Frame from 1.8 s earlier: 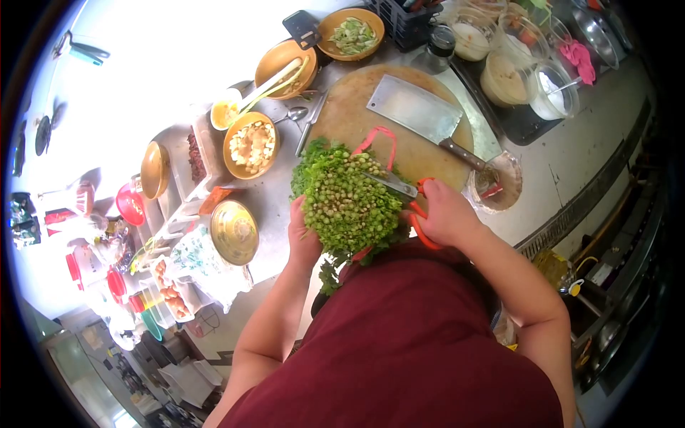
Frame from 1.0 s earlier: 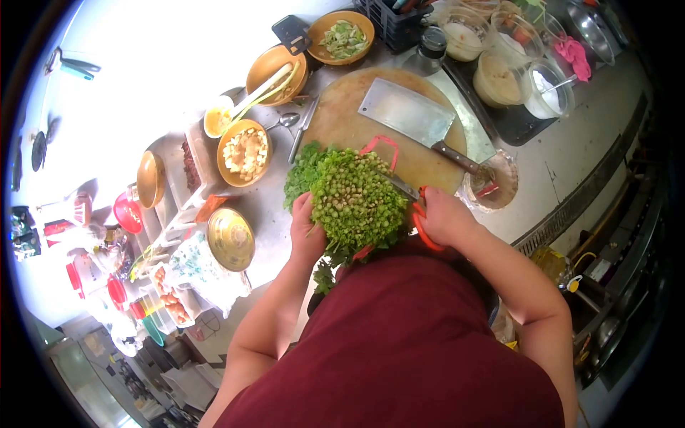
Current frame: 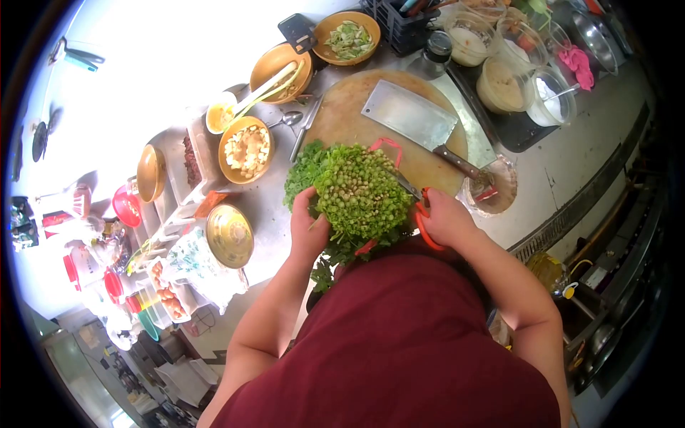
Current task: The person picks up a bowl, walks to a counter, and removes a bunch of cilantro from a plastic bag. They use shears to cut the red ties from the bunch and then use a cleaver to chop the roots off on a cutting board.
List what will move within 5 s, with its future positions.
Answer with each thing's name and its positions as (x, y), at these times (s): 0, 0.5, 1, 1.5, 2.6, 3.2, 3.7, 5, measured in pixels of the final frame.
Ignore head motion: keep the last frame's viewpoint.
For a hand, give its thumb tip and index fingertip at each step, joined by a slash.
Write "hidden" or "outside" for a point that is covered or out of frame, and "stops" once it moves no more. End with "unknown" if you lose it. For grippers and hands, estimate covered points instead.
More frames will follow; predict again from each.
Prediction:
bunch of cilantro: (353, 198) (353, 197) (353, 197) (353, 195) (351, 196) (351, 195) (373, 180) (356, 194)
red-handled kitchen shears: (420, 198) (421, 197) (418, 191) (424, 189) (416, 180) (416, 182) (431, 194) (418, 181)
left hand: (328, 207)/(315, 186) (324, 209)/(317, 185) (326, 209)/(326, 183) (322, 207)/(323, 180) (327, 201)/(331, 186) (317, 200)/(325, 179) (343, 175)/(347, 156) (317, 190)/(330, 168)

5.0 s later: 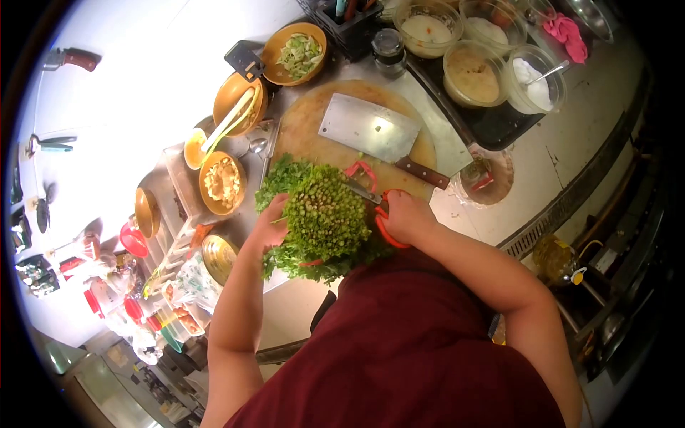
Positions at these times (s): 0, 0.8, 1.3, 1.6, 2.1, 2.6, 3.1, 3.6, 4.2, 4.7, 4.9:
red-handled kitchen shears: (378, 201) (389, 208) (390, 199) (394, 194) (379, 192) (389, 200) (397, 209) (399, 209) (403, 239) (408, 255) (406, 258)
right hand: (379, 212)/(392, 199) (390, 216)/(400, 214) (393, 213)/(405, 193) (398, 208)/(410, 186) (384, 205)/(394, 185) (391, 211)/(403, 199) (399, 217)/(410, 201) (394, 228)/(410, 211) (402, 258)/(418, 234) (406, 271)/(423, 244) (403, 276)/(421, 249)

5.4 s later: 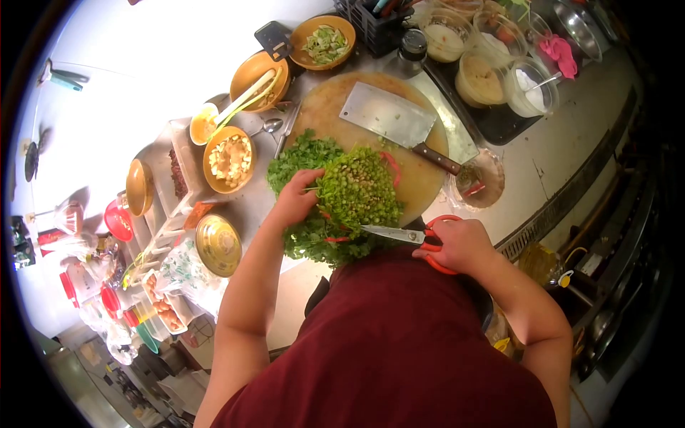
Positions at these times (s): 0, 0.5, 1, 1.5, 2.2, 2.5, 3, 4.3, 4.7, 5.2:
bunch of cilantro: (350, 196) (352, 196) (351, 196) (352, 195) (352, 194) (351, 194) (352, 195) (338, 210) (272, 248) (262, 264)
red-handled kitchen shears: (420, 238) (417, 243) (424, 251) (425, 240) (422, 241) (431, 238) (456, 218) (511, 136) (505, 121) (505, 121)
cleaver with wooden handle: (395, 119) (395, 119) (395, 119) (395, 119) (395, 119) (395, 119) (395, 119) (395, 119) (395, 119) (373, 137)
left hand: (316, 191)/(321, 168) (315, 192)/(321, 168) (317, 190)/(322, 167) (317, 190)/(323, 167) (316, 190)/(323, 167) (317, 189)/(324, 166) (317, 190)/(324, 167) (308, 221)/(304, 222) (246, 265)/(243, 244) (241, 281)/(241, 279)
right hand: (419, 254)/(436, 231) (416, 260)/(432, 237) (424, 268)/(438, 248) (424, 258)/(441, 240) (415, 259)/(437, 243) (423, 253)/(442, 239) (451, 230)/(469, 217) (508, 139)/(519, 136) (460, 149)/(463, 133) (416, 181)/(410, 164)

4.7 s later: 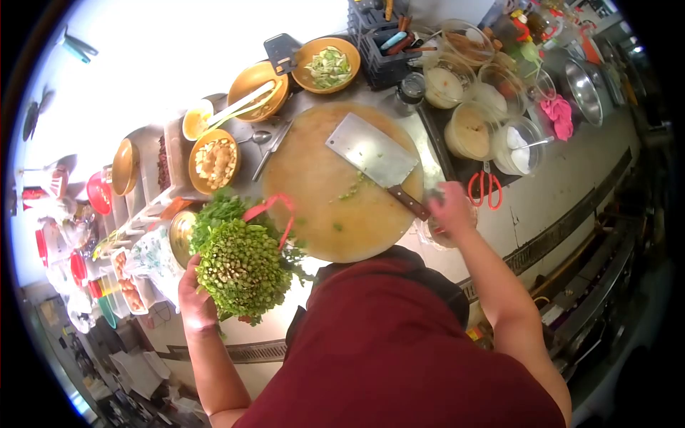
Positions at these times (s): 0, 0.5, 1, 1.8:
bunch of cilantro: (241, 262) (229, 273) (230, 263) (261, 235)
cleaver with wooden handle: (378, 156) (352, 172) (356, 189) (446, 222)
left hand: (215, 275)/(215, 253) (208, 285)/(208, 283) (211, 275)/(215, 269) (242, 238)/(247, 234)
right hand: (433, 198)/(440, 183) (384, 223)/(382, 205) (361, 235)/(360, 227) (425, 271)/(430, 263)

